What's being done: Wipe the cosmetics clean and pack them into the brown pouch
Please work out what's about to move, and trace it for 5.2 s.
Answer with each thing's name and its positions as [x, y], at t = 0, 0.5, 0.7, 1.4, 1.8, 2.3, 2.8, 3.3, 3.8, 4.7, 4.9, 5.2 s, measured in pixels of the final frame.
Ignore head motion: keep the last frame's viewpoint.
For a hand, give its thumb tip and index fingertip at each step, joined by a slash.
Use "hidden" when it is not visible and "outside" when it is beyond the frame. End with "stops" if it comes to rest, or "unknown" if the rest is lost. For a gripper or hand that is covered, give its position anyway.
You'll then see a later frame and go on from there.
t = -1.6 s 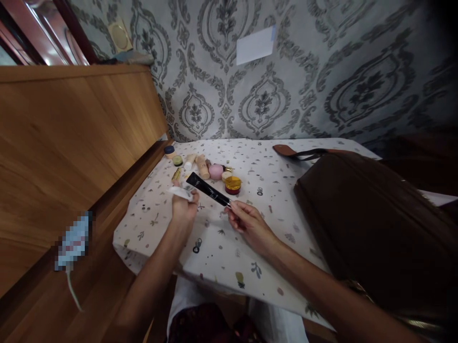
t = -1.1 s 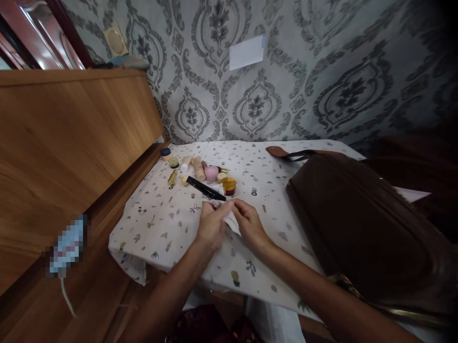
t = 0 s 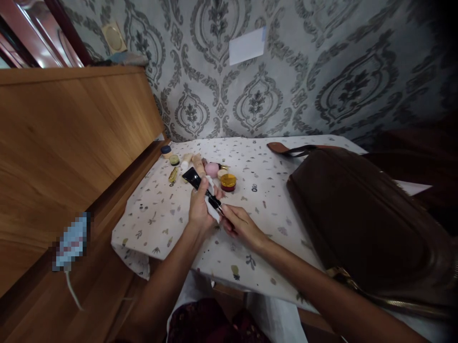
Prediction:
black cosmetic tube: [204, 190] [205, 192] [209, 181] [278, 210] hidden hidden outside outside [417, 160] hidden hidden hidden
white wipe: [213, 208] [202, 200] [228, 219] [227, 200] [294, 236] [441, 268] [441, 264] [437, 261] [442, 261] [431, 262] [447, 265] [452, 266]
left hand: [207, 174]/[210, 189] [201, 163]/[200, 174] [227, 188]/[222, 192] [230, 195]/[231, 207] [329, 177]/[294, 211] [433, 243]/outside [414, 240]/outside [417, 241]/outside [425, 240]/outside [420, 246]/outside [429, 243]/outside [431, 243]/outside
right hand: [221, 205]/[223, 222] [221, 203]/[220, 219] [220, 203]/[224, 215] [295, 202]/[278, 199] unknown

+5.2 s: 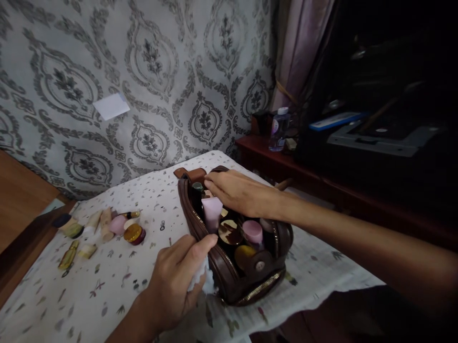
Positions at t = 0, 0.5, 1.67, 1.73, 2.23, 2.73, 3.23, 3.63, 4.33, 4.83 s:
white wipe: [203, 277] [203, 279] [186, 280] [177, 279] [140, 285] [110, 290] [86, 294] [84, 301] [104, 286] [97, 293]
cream tube with white cap: [93, 223] [93, 223] [93, 223] [93, 223] [93, 223] [105, 238] [124, 264] [125, 287] [133, 288] [137, 289]
left hand: [198, 260]/[215, 239] [198, 259]/[217, 239] [189, 269]/[191, 233] [182, 269]/[184, 239] [97, 230]/[103, 224] [95, 224]/[90, 223] [92, 295]/[103, 268] [87, 295]/[101, 274] [102, 279]/[111, 279] [114, 291]/[117, 270]
right hand: [206, 184]/[207, 193] [204, 195]/[200, 196] [198, 188]/[197, 185] [200, 188]/[198, 185] [206, 183]/[204, 179] [153, 339]/[116, 317] [125, 282]/[131, 257] [130, 298]/[122, 281] [142, 304]/[130, 281] [140, 305]/[129, 284]

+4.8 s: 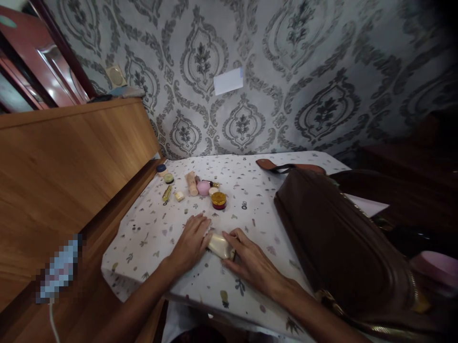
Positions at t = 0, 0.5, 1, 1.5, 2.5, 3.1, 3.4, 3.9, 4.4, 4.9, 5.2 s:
white wipe: [197, 230] [193, 233] [239, 266] [197, 236] [206, 236] [225, 249] [207, 240] [232, 240] [200, 216] [212, 240] [205, 227]
cream tube with white cap: [219, 245] [214, 244] [209, 241] [213, 243] [218, 245] [209, 234] [220, 240] [214, 229] [215, 229] [217, 226] [215, 236]
left hand: [208, 235]/[211, 222] [183, 233]/[195, 220] [234, 261]/[244, 253] [195, 230]/[198, 221] [197, 238]/[207, 226] [216, 249]/[227, 234] [202, 232]/[211, 221] [221, 250]/[232, 237] [195, 219]/[201, 213] [209, 236]/[216, 230] [201, 212]/[204, 207]
right hand: [227, 259]/[219, 238] [227, 257]/[218, 233] [236, 262]/[225, 222] [224, 265]/[219, 241] [224, 258]/[221, 228] [226, 246]/[232, 256] [230, 242]/[229, 249] [233, 241]/[228, 238] [219, 249]/[223, 233] [218, 245]/[224, 217] [225, 254]/[215, 236]

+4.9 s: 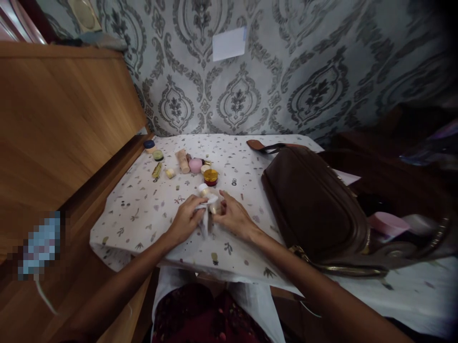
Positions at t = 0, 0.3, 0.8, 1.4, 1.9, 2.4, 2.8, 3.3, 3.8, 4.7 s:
white wipe: [206, 212] [199, 200] [204, 209] [195, 202] [202, 213] [216, 246] [206, 224] [263, 211] [328, 194] [331, 189]
cream tube with white cap: [210, 199] [210, 207] [219, 221] [217, 222] [215, 224] [223, 198] [228, 196] outside [446, 105] [354, 128]
left hand: [203, 208]/[210, 202] [196, 185]/[198, 182] [212, 191]/[206, 198] [200, 175]/[191, 192] [202, 183]/[194, 197] [226, 222]/[218, 234] [219, 200]/[215, 208] [289, 170]/[279, 189] [341, 192]/[347, 186] [336, 173]/[354, 170]
right hand: [211, 216]/[217, 191] [220, 222]/[209, 207] [217, 208]/[212, 217] [217, 212]/[209, 220] [214, 210]/[208, 220] [229, 189]/[219, 196] [223, 206]/[222, 193] outside [449, 99]/outside [341, 125]/[354, 117]

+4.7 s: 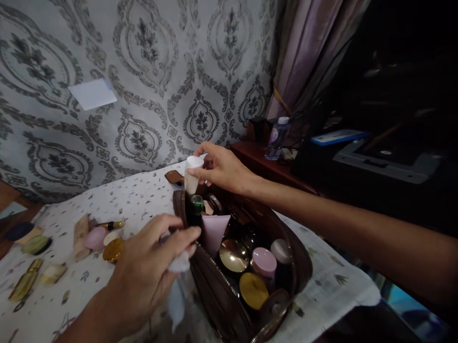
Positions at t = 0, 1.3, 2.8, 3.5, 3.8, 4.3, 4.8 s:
white wipe: [177, 276] hidden [192, 235] [174, 227] [172, 221] [152, 278] hidden
cream tube with white cap: [192, 177] [207, 174] [193, 193] [193, 199] stops
right hand: [189, 172]/[196, 161] [191, 167]/[203, 163] [189, 204]/[192, 198] [203, 193]/[179, 182] [202, 191]/[179, 182] [213, 193]/[195, 194] [204, 184]/[190, 184]

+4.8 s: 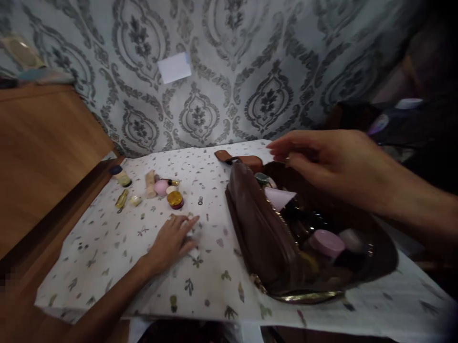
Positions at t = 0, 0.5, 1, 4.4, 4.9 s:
small gold and black cosmetic stick: [172, 182] [172, 182] hidden hidden [206, 204]
left hand: [193, 238]/[196, 218] [161, 225]/[175, 216] [168, 175]/[168, 172] unknown
right hand: [285, 155]/[265, 155] [175, 243]/[163, 243] [183, 216]/[177, 214] unknown

